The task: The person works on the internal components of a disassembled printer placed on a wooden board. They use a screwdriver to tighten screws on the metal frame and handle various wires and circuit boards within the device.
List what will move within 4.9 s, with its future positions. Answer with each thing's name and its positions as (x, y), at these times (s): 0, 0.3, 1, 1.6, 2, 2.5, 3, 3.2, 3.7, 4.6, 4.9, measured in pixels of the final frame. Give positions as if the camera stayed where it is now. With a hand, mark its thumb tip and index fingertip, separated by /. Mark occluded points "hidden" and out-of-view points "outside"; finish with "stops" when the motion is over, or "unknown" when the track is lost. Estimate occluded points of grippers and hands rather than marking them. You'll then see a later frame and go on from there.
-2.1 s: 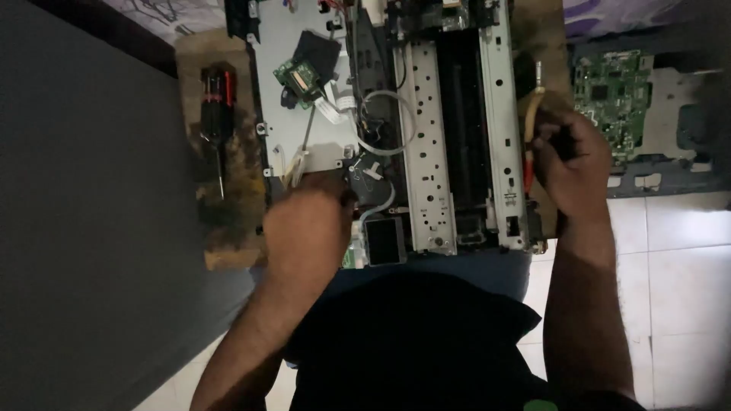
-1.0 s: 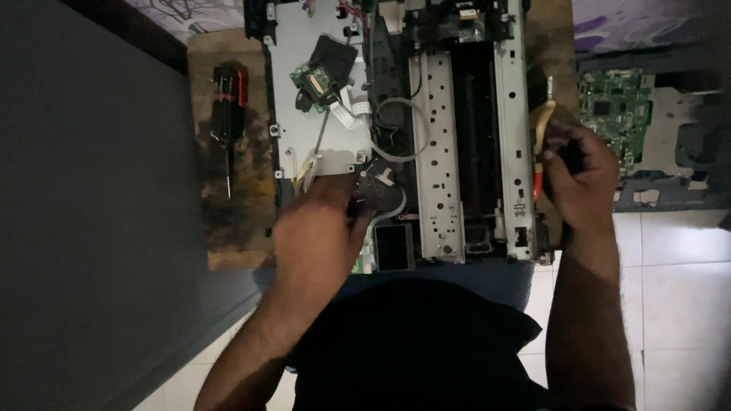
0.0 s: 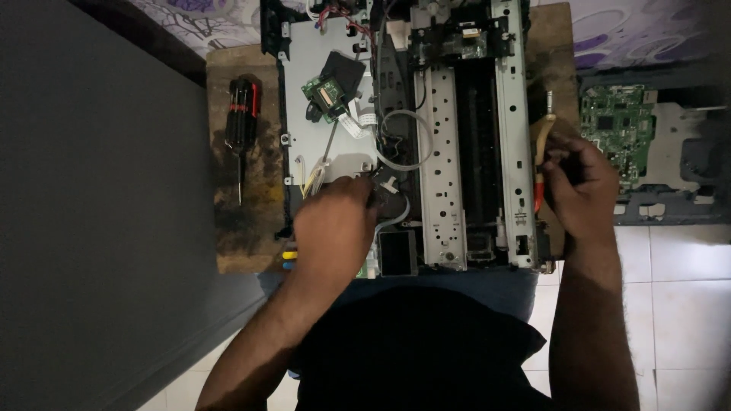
left hand: (376, 212)/(363, 203) (373, 211)/(365, 194) (399, 209)/(364, 205) (387, 209)/(374, 209) (350, 195)/(356, 206) (424, 225)/(407, 245) (437, 238)/(447, 221) (436, 230)/(452, 205) (433, 230)/(433, 217) (432, 204)/(424, 212) (435, 206)/(426, 206)
right hand: (549, 162)/(552, 144) (552, 161)/(553, 148) (563, 156)/(576, 132) (609, 165)/(618, 146) (433, 229)/(431, 198) (441, 224)/(432, 203) (457, 225)/(459, 208) (454, 237)/(456, 202) (451, 241)/(445, 205) (450, 228)/(445, 219) (454, 228)/(445, 218)

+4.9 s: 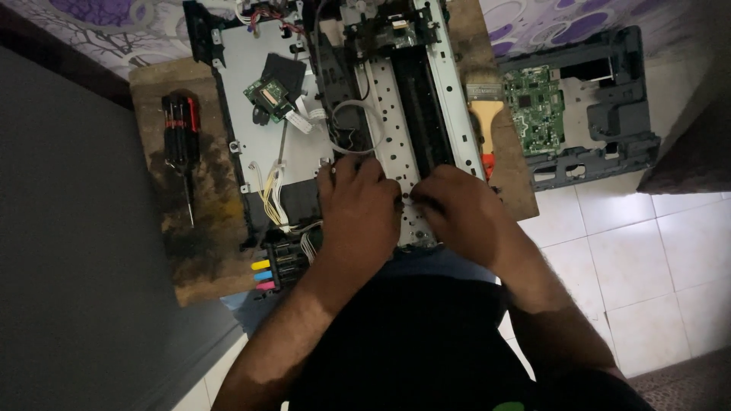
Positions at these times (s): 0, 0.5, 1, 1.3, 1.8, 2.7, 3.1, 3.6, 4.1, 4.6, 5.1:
left hand: (401, 187)/(392, 189) (409, 177)/(396, 187) (403, 185)/(392, 194) (401, 182)/(392, 197) (399, 190)/(392, 193) (397, 175)/(394, 186) (397, 186)/(391, 192) (401, 189)/(392, 187) (400, 190)/(392, 188) (403, 188)/(397, 189) (258, 219)/(254, 211)
right hand: (422, 206)/(411, 198) (423, 210)/(412, 201) (432, 212)/(424, 195) (433, 221)/(420, 201) (420, 221)/(417, 205) (425, 219)/(420, 204) (427, 216)/(424, 208) (427, 213)/(419, 198) (426, 217)/(419, 204) (424, 215)/(413, 196) (480, 160)/(479, 157)

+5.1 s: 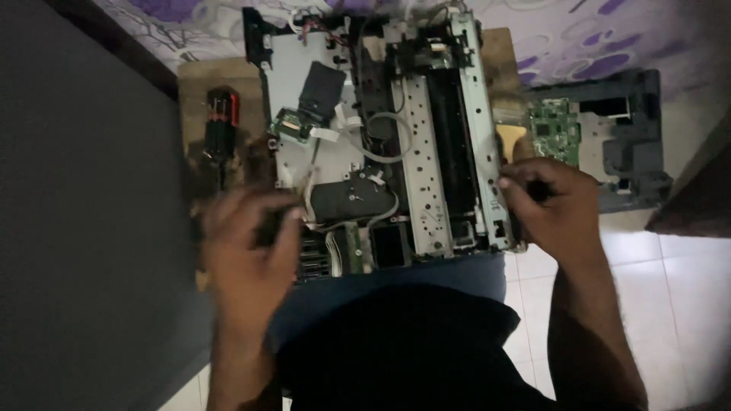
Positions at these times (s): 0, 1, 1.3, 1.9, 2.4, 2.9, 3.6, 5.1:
left hand: (295, 212)/(293, 204) (359, 206)/(373, 198) (365, 203)/(383, 185) (388, 198)/(386, 188) (359, 196)/(375, 197) (369, 189)/(371, 188) (368, 197)/(376, 185) (361, 188)/(360, 167)
right hand: (504, 180)/(503, 176) (533, 155)/(530, 154) (532, 155)/(529, 156) (529, 154)/(525, 155) (524, 155)/(520, 156) (522, 152)/(519, 153) stops

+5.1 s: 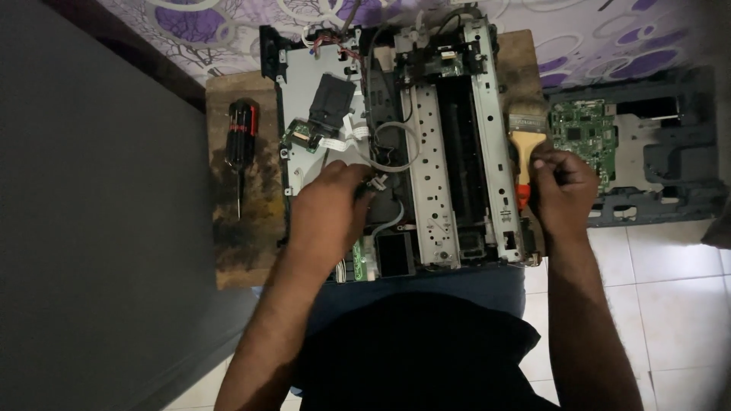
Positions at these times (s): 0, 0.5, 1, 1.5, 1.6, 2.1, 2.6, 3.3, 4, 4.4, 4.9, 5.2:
left hand: (367, 196)/(367, 175) (360, 204)/(361, 169) (334, 179)/(358, 168) (360, 201)/(374, 187) (368, 197)/(381, 187) (361, 187)/(371, 200) (355, 195)/(347, 198) (360, 197)/(363, 194) (363, 218)/(361, 195) (363, 214)/(364, 196) (366, 210)/(358, 196) (329, 204)/(338, 198)

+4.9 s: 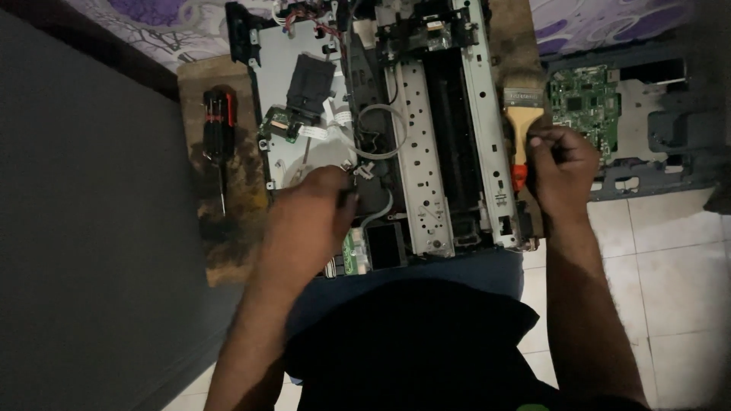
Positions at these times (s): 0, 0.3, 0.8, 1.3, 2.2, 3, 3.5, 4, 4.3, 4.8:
small metal bracket: (364, 171) (364, 171) (364, 171) (370, 172) (370, 179) (399, 253) (456, 280) (504, 302) (502, 285) (509, 230)
left hand: (353, 200)/(345, 186) (311, 199)/(320, 192) (364, 190)/(352, 169) (371, 190)/(352, 173) (377, 201)/(358, 174) (398, 273)/(398, 250) (471, 307)/(464, 301) (498, 316)/(483, 308) (486, 310)/(492, 281) (482, 322)/(482, 292)
right hand: (535, 140)/(532, 137) (535, 140)/(532, 137) (535, 140)/(530, 142) (536, 140)/(532, 139) (534, 135)/(533, 136) (578, 164)/(572, 173) (480, 294)/(481, 278) (506, 306)/(505, 300) (512, 295)/(507, 282) (509, 234)/(508, 226)

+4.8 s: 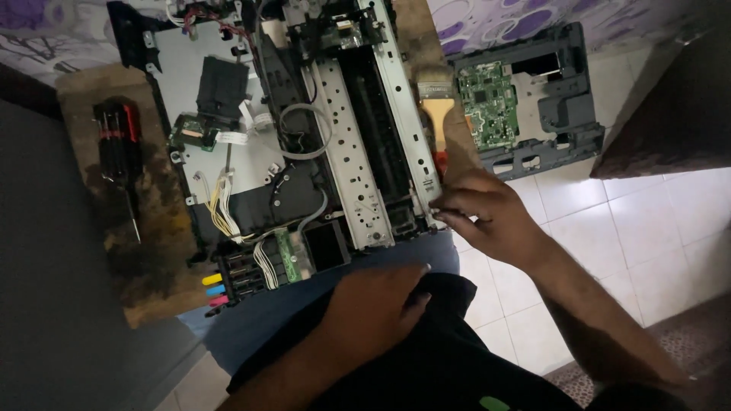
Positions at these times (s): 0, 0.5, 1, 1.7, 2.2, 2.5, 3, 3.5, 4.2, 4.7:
left hand: (426, 302)/(422, 275) (424, 301)/(421, 272) (422, 303)/(422, 270) (421, 301)/(419, 275) (422, 302)/(419, 273) (420, 299)/(418, 273) (421, 301)/(418, 273) (368, 306)/(372, 275) (142, 184)/(100, 203) (138, 171)/(104, 181)
right hand: (438, 215)/(435, 207) (443, 215)/(439, 203) (443, 213)/(439, 200) (440, 213)/(435, 206) (443, 214)/(438, 201) (438, 219)/(434, 203) (441, 221)/(443, 201) (479, 178)/(483, 166) (495, 138)/(488, 144) (483, 141)/(479, 152)

